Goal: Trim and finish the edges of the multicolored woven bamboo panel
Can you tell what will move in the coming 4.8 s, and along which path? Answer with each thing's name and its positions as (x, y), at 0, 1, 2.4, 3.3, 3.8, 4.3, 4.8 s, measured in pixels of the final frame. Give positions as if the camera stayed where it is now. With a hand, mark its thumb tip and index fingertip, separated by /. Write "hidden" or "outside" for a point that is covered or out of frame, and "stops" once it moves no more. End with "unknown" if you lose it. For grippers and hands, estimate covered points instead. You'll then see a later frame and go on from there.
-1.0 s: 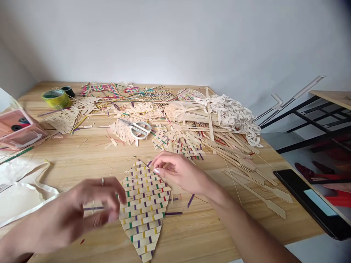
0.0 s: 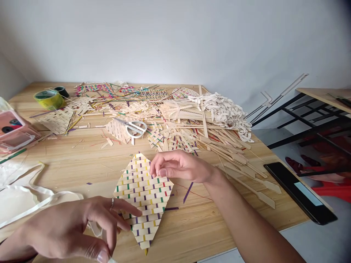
multicolored woven bamboo panel: (144, 197) (145, 168) (101, 185) (124, 204) (130, 217) (129, 218) (127, 220)
white fabric edging ribbon: (94, 228) (80, 230) (61, 203) (93, 201) (90, 197) (91, 198) (90, 200)
needle with red thread: (150, 172) (159, 144) (149, 154) (140, 176) (136, 187) (135, 189) (134, 191)
left hand: outside (107, 199)/(115, 207) (78, 165)/(77, 161) (106, 169)/(105, 173) (107, 169)/(107, 171) (105, 172)/(107, 170) (108, 173)/(110, 172)
right hand: (158, 176)/(159, 178) (163, 143)/(163, 148) (156, 154)/(155, 158) (140, 181)/(141, 187) (137, 193)/(138, 198) (136, 195)/(139, 201) (136, 196)/(138, 203)

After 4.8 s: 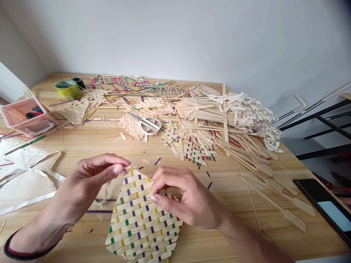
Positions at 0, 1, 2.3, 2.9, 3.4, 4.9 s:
multicolored woven bamboo panel: (143, 221) (138, 223) (138, 230) (144, 236) (143, 239) (130, 239)
white fabric edging ribbon: (105, 194) (101, 199) (62, 193) (71, 197) (71, 198) (75, 197)
needle with red thread: (150, 190) (146, 196) (140, 172) (143, 182) stops
left hand: (124, 168)/(125, 167) (127, 169)/(126, 178) (132, 168)/(132, 179) (142, 176)/(141, 189) (142, 180)/(142, 188) (143, 181)/(142, 184)
right hand: (152, 196)/(155, 204) (150, 201)/(147, 207) (149, 190)/(148, 194) (145, 188)/(144, 192) (145, 190)/(143, 193) (145, 186)/(143, 187)

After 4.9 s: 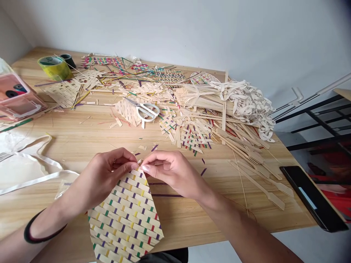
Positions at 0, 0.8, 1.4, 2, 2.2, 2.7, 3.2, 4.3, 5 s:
multicolored woven bamboo panel: (125, 218) (119, 221) (117, 223) (114, 224) (114, 225) (105, 226) (104, 222) (107, 220) hidden
white fabric edging ribbon: (66, 179) (66, 177) (66, 176) (62, 174) (61, 174) (59, 174) (58, 174) (59, 173) hidden
needle with red thread: (141, 165) (142, 162) (140, 164) (139, 169) (139, 169) (138, 166) (132, 164) (136, 166) hidden
left hand: (139, 164)/(137, 168) (139, 165)/(138, 172) (140, 166)/(139, 170) (139, 171)/(138, 177) (139, 171)/(137, 178) unknown
right hand: (141, 169)/(139, 170) (144, 164)/(143, 167) (143, 168)/(142, 169) (142, 170)/(140, 172) (141, 171)/(140, 173) (143, 167)/(142, 170) (130, 165)/(133, 167) (136, 172)/(144, 173) unknown

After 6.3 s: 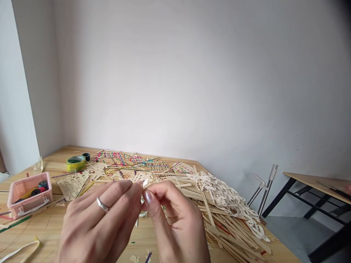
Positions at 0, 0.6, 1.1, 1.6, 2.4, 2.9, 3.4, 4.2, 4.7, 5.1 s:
multicolored woven bamboo panel: hidden hidden hidden hidden hidden hidden hidden (121, 207) (119, 227) (117, 244)
white fabric edging ribbon: (145, 183) (146, 184) (145, 184) (142, 181) (146, 189) (147, 190) (149, 191) (143, 182) (42, 259) outside
needle with red thread: (144, 191) (145, 191) (144, 191) (140, 189) (145, 192) (146, 194) (148, 197) (144, 193) (147, 194) (152, 189)
left hand: (133, 196)/(147, 194) (130, 195)/(149, 200) (135, 196)/(149, 200) (133, 194)/(144, 194) (123, 209)/(142, 197) unknown
right hand: (148, 193)/(141, 204) (148, 193)/(143, 206) (149, 189)/(143, 206) (144, 189)/(138, 192) (152, 195)/(144, 199) unknown

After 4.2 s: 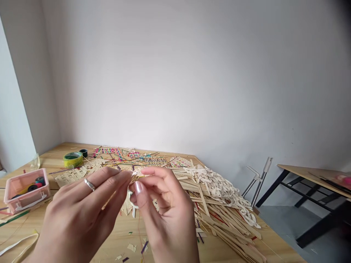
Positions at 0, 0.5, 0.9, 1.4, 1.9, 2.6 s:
multicolored woven bamboo panel: (112, 197) (111, 217) (110, 232) (109, 251) (80, 259) outside
white fabric edging ribbon: (135, 173) (22, 247) (13, 257) outside outside outside
needle with red thread: (136, 184) (140, 185) (145, 180) (160, 169) (198, 163) (219, 167)
left hand: (122, 183)/(131, 180) (135, 189)/(140, 196) (137, 194)/(144, 200) (135, 207)/(143, 225) (117, 212)/(114, 226) (100, 220)/(98, 230)
right hand: (139, 184)/(140, 175) (141, 180)/(135, 186) (145, 173)/(145, 177) (163, 149)/(168, 157) (196, 152)/(205, 156) (220, 155)/(218, 159)

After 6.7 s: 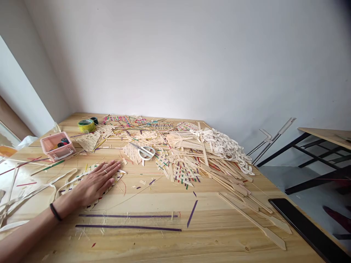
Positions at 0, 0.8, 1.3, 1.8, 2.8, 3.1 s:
multicolored woven bamboo panel: (90, 186) (91, 185) (84, 187) (83, 185) (88, 185) (85, 187)
needle with red thread: hidden hidden (185, 171) (139, 167) (130, 165) (131, 161)
left hand: (113, 180)/(122, 164) (114, 179)/(123, 166) (125, 174)/(122, 175) (121, 171)/(122, 175) (122, 168)/(120, 169) (122, 166)/(120, 167)

